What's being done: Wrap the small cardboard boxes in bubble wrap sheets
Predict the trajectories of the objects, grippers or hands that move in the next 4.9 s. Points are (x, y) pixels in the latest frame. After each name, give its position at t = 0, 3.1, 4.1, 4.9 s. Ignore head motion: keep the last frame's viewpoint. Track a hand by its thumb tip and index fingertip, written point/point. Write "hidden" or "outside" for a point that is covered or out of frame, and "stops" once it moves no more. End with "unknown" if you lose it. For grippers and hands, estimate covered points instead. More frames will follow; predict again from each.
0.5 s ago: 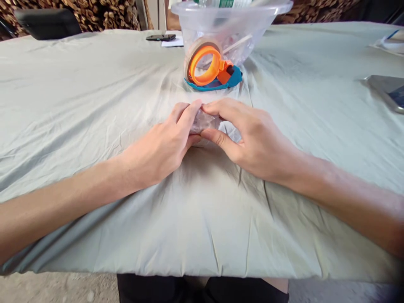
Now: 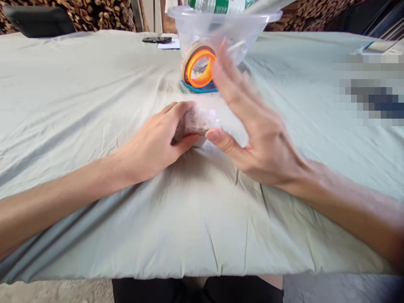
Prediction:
small cardboard box: (194, 125) (194, 129) (199, 129) (202, 130)
left hand: (195, 134)/(196, 117) (194, 137)/(195, 103) (195, 139)/(208, 98) (196, 143)/(201, 95)
right hand: (200, 138)/(184, 93) (253, 96)/(231, 112) (206, 127)/(201, 127) (209, 126)/(209, 129)

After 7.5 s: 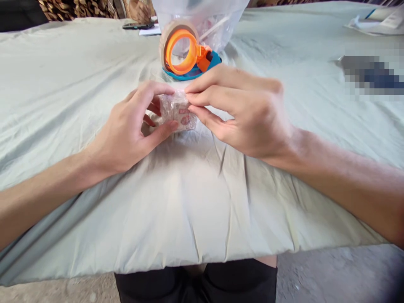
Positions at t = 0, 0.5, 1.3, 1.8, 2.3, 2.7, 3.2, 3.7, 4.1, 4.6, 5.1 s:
small cardboard box: (179, 113) (180, 111) (182, 111) (175, 114) (174, 110) (173, 110) (174, 116) (178, 112) (174, 120) stops
bubble wrap sheet: (178, 110) (179, 109) (182, 107) (175, 111) (173, 107) (173, 107) (174, 112) (177, 109) (173, 118) (176, 114) (175, 114)
piece of clear tape: hidden hidden hidden hidden hidden hidden hidden (195, 88) (194, 92) (201, 79) (190, 95)
left hand: (176, 121)/(183, 94) (173, 123)/(179, 94) (172, 134)/(179, 63) (172, 129)/(196, 86) (174, 131)/(177, 87) (174, 131)/(177, 88) (175, 129)/(173, 94) (172, 132)/(179, 76) (178, 134)/(180, 91) (171, 128)/(183, 95) (180, 113)/(187, 103)
right hand: (192, 105)/(186, 114) (185, 120)/(186, 109) (190, 109)/(180, 106) (200, 92)/(198, 109) (188, 111)/(183, 103) (187, 119)/(183, 114) (193, 104)/(192, 115) (199, 83)/(195, 94) (193, 77)/(205, 84) (198, 54)/(212, 75) (181, 97)/(197, 99)

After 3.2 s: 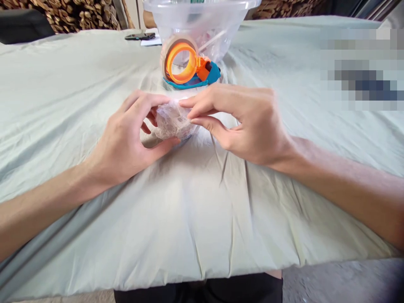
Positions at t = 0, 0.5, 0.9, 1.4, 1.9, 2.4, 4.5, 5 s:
bubble wrap sheet: (174, 120) (177, 117) (173, 126) (176, 122) (175, 124) (178, 130) stops
piece of clear tape: hidden (195, 98) (193, 102) (200, 90) (190, 106) (186, 107) hidden hidden
left hand: (175, 137)/(173, 103) (172, 139)/(179, 85) (178, 141)/(180, 100) (171, 136)/(183, 104) (180, 122)/(187, 113) (174, 105)/(178, 120) (164, 115)/(168, 119) (168, 116)/(168, 120)
right hand: (192, 113)/(192, 123) (199, 93)/(195, 104) (193, 89)/(205, 95) (198, 67)/(211, 85) (181, 110)/(197, 109) (177, 105)/(199, 106) outside (297, 255)/(292, 250)

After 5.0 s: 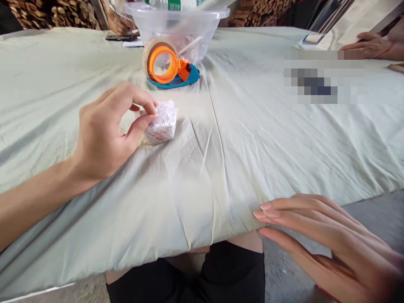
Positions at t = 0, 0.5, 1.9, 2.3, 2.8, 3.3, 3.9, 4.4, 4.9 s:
small cardboard box: (161, 125) (161, 125) (166, 121) (159, 119) (158, 122) (156, 121) (169, 116) (173, 111) (173, 113)
bubble wrap sheet: (161, 122) (161, 118) (171, 110) (176, 109) (175, 110) (166, 142) (170, 137) (170, 147) (172, 155)
left hand: (153, 113)/(152, 116) (155, 113)/(147, 72) (169, 137)/(162, 87) (157, 122)/(167, 76) (149, 112)/(148, 105) (128, 79)/(126, 136) (148, 129)/(146, 126) (149, 190)/(154, 129) (150, 117)/(146, 119)
right hand: (264, 222)/(255, 212) (245, 114)/(230, 116) (172, 115)/(168, 96) (190, 113)/(206, 122) (218, 61)/(195, 119) (161, 125)/(166, 105) (177, 128)/(165, 105) (177, 117)/(169, 103) (170, 123)/(167, 105)

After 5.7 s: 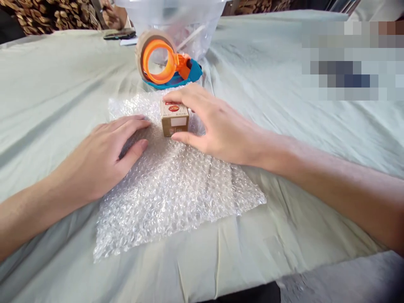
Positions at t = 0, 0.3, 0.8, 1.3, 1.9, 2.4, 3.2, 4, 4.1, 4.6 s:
small cardboard box: (175, 118) (214, 81) (226, 91) (214, 88) (214, 88) (224, 92) (152, 117) stops
bubble wrap sheet: (172, 173) (173, 160) stops
left hand: (148, 137)/(152, 127) (148, 142)/(153, 128) (150, 143)/(154, 126) (156, 153)/(155, 124) (155, 151)/(153, 123) (152, 149)/(152, 122) (154, 150)/(150, 120) (153, 150)/(151, 114) (150, 150)/(150, 116) (156, 142)/(151, 116)
right hand: (173, 135)/(156, 107) (214, 103)/(191, 66) (218, 95)/(207, 80) (178, 137)/(158, 110) (190, 97)/(185, 77) (215, 110)/(220, 83) (172, 127)/(155, 91) (169, 129)/(157, 102) (163, 134)/(161, 112) (158, 149)/(167, 115)

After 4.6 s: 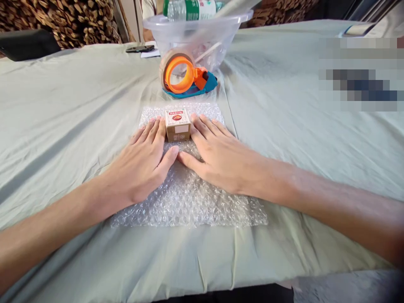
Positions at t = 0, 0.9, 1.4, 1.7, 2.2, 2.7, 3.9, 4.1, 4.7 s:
bubble wrap sheet: (186, 168) (186, 168) (186, 168) (186, 168) (187, 163) (187, 158) (170, 161) (166, 163) (170, 164)
left hand: (175, 145)/(169, 122) (175, 148)/(167, 123) (173, 148)/(167, 124) (175, 149)/(166, 125) (146, 130)/(144, 114) (153, 130)/(136, 98) (155, 121)/(147, 98) (156, 122)/(149, 100) (161, 123)/(154, 99)
right hand: (176, 152)/(183, 121) (182, 151)/(186, 123) (177, 151)/(186, 122) (183, 148)/(186, 120) (211, 126)/(213, 108) (210, 119)/(208, 88) (195, 119)/(176, 113) (200, 124)/(163, 111) (189, 130)/(165, 119)

